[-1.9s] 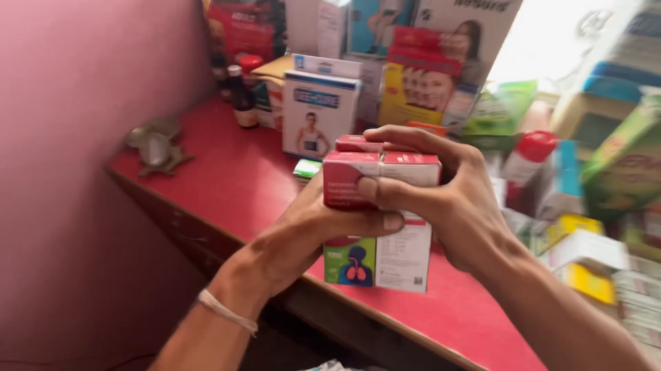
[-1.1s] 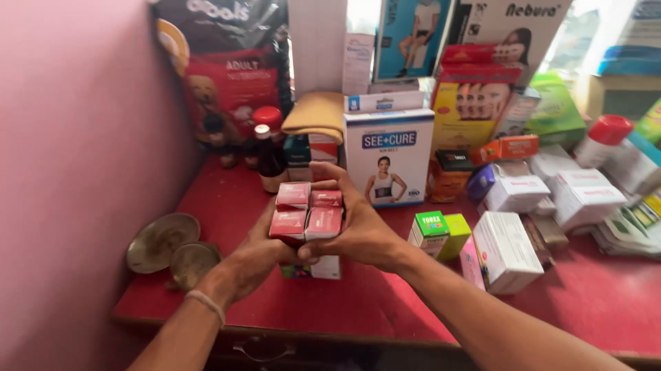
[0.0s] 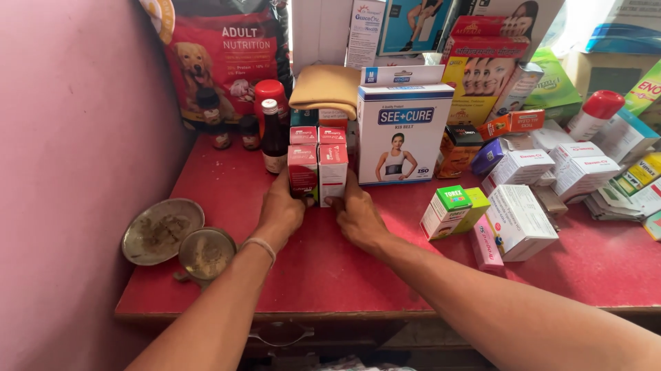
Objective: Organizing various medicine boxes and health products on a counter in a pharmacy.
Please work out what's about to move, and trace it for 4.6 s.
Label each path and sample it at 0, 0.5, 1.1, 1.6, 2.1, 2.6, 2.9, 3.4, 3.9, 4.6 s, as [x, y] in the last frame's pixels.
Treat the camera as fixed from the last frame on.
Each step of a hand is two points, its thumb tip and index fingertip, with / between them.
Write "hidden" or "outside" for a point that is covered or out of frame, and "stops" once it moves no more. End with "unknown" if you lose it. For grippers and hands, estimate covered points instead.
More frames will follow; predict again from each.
bundle of red and white medicine boxes: [317, 167] [316, 161] [311, 150] [313, 149] [319, 154] stops
white box with yellow stripe: [521, 222] [521, 222] [521, 222] [521, 222] [505, 210] [579, 128] [405, 123] [327, 52] [355, 49] [355, 49]
white box with rainbow stripe: [518, 170] [518, 170] [518, 170] [518, 170] [518, 170] [518, 170] [518, 170] [518, 170] [511, 161] [571, 120]
purple and white box: [489, 158] [489, 158] [489, 158] [489, 158] [489, 158] [489, 158] [489, 158] [489, 158] [484, 151] [552, 90]
left hand: [312, 200]/[304, 167] [304, 195]/[298, 161] [301, 185]/[286, 154] [303, 183]/[287, 154] [299, 195]/[285, 172] [331, 172]/[312, 146] [461, 157]/[389, 76] [348, 53]/[288, 44] [415, 96]/[410, 74] [518, 154]/[488, 143]
right hand: [331, 197]/[340, 174] [328, 189]/[336, 172] [329, 180]/[334, 164] [332, 178]/[335, 166] [515, 185]/[524, 171] [601, 132]/[643, 101] [455, 89]/[425, 107] [531, 184]/[520, 177] [519, 146]/[558, 123] [654, 77]/[621, 86]

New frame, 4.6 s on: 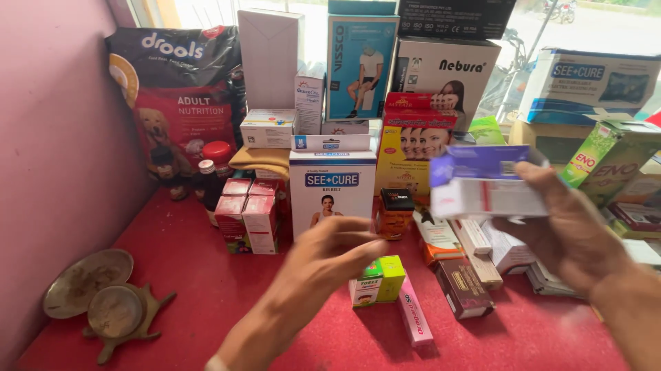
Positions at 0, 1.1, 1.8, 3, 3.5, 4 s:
white box with rainbow stripe: [485, 198] [215, 195] [255, 184] [248, 186] stops
purple and white box: [478, 165] [423, 227] [378, 242] [343, 250] [333, 253] [328, 258]
left hand: [372, 244]/[365, 226] [206, 182]/[197, 197] [283, 179]/[245, 174] [348, 232]/[346, 208] [313, 196]/[352, 227] [306, 215]/[342, 217]
right hand: [524, 170]/[508, 173] [461, 212]/[415, 219] [406, 235]/[386, 230] [380, 234]/[352, 235] [354, 230]/[352, 211] [353, 234]/[345, 235]

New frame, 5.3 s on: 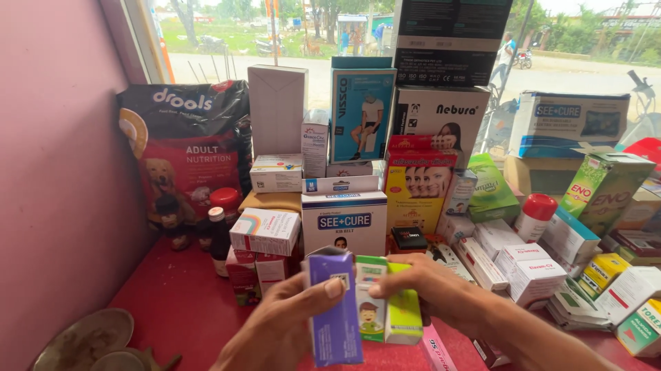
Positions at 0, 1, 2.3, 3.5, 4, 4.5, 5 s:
purple and white box: [334, 307] [305, 328] [316, 332] [330, 338] [331, 340] [328, 344] [329, 347]
pair of green boxes (Torex and lime green): [388, 300] [327, 313] [348, 331] [363, 337] [356, 339] stops
long pink box: [438, 350] [438, 350] [385, 332] [394, 368] outside [385, 370] [383, 369]
left hand: [334, 280]/[355, 274] [324, 306]/[338, 298] [331, 315]/[344, 310] [345, 319]/[355, 322] [340, 322]/[356, 324] [340, 326]/[347, 327] [348, 332]/[354, 332]
right hand: [376, 291]/[368, 285] [325, 256]/[325, 295] [383, 328]/[380, 288] [365, 314]/[350, 315] [364, 312]/[346, 317] [360, 312]/[352, 311] [364, 318]/[352, 313]

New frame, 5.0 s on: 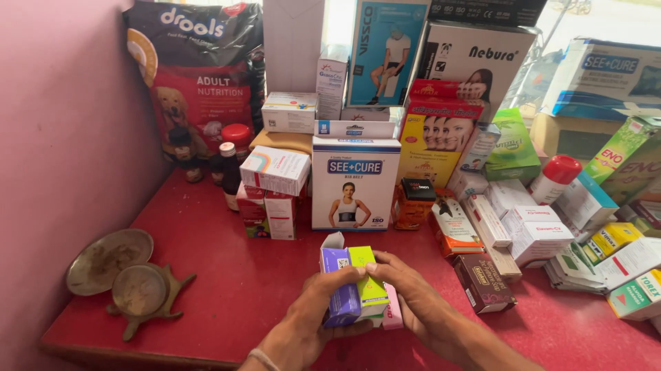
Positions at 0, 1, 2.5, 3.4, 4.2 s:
purple and white box: [339, 283] [370, 269] [368, 263] [340, 270] [309, 275]
pair of green boxes (Torex and lime green): [368, 280] [399, 267] [401, 264] [413, 269] [400, 281]
long pink box: [391, 307] hidden hidden hidden [414, 245]
left hand: [359, 272]/[364, 273] [396, 269]/[384, 246] [391, 260]/[379, 253] [363, 261]/[347, 258] [327, 268]/[317, 258]
right hand: [376, 261]/[363, 256] [372, 315]/[392, 224] [384, 299]/[394, 228] [397, 283]/[405, 231] [389, 310]/[398, 249]

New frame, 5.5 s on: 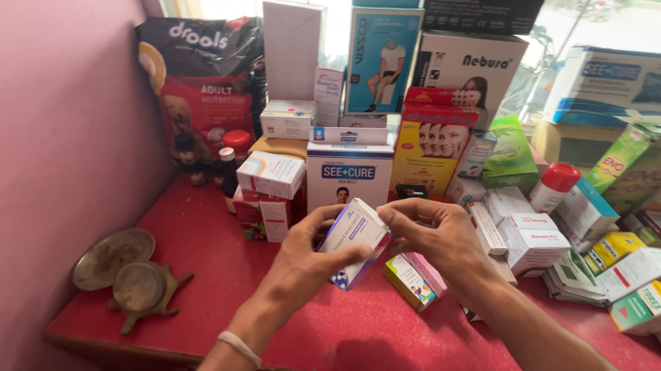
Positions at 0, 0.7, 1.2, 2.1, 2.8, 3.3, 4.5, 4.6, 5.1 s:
purple and white box: [354, 242] [355, 243] [342, 252] [339, 256] [343, 253] [332, 248] stops
small black-lidded jar with red label: [186, 150] [186, 150] [186, 150] [186, 150] [186, 150] [186, 150] [184, 156] [200, 176] [317, 220]
small black-lidded jar with olive label: [196, 175] [196, 175] [196, 175] [196, 175] [196, 175] [196, 175] [203, 183] [214, 186] [284, 205]
left hand: [368, 251]/[348, 212] [374, 271]/[351, 224] [296, 261]/[258, 224] [274, 234]/[254, 208] [272, 231]/[262, 209] [239, 235]/[245, 213] [177, 193]/[171, 183] [188, 208]/[192, 194] [260, 191]/[247, 189]
right hand: [386, 218]/[376, 218] [364, 245]/[353, 223] [352, 263]/[334, 222] [317, 267]/[323, 223] [329, 267]/[341, 216] [294, 248]/[316, 209] [151, 177]/[191, 145] [158, 176]/[191, 150] [284, 211]/[295, 200]

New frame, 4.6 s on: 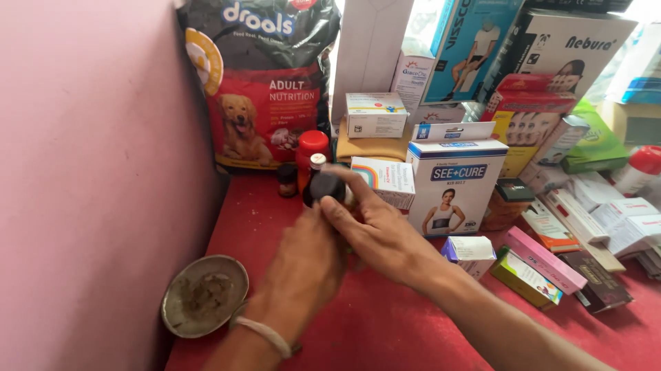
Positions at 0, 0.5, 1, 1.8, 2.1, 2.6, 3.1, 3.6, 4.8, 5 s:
small black-lidded jar with red label: [326, 194] [490, 237] outside outside outside stops
small black-lidded jar with olive label: [318, 199] [435, 221] outside outside outside stops
small black-lidded jar with brown-orange label: [287, 180] [287, 180] [287, 180] [287, 180] [287, 180] [287, 180] [285, 178] [272, 177] [425, 247] [425, 249]
left hand: [335, 237]/[327, 218] [486, 221]/[440, 215] outside outside [658, 230]/outside [311, 166]/[308, 148] [295, 185]/[287, 162] [290, 184]/[264, 157] [380, 219]/[369, 220] [337, 191]/[328, 196]
right hand: [327, 208]/[337, 169] [505, 239]/[481, 220] outside outside outside [657, 252]/outside [462, 188]/[472, 170] [465, 198]/[471, 181] [420, 260]/[416, 230] [422, 255]/[418, 241]

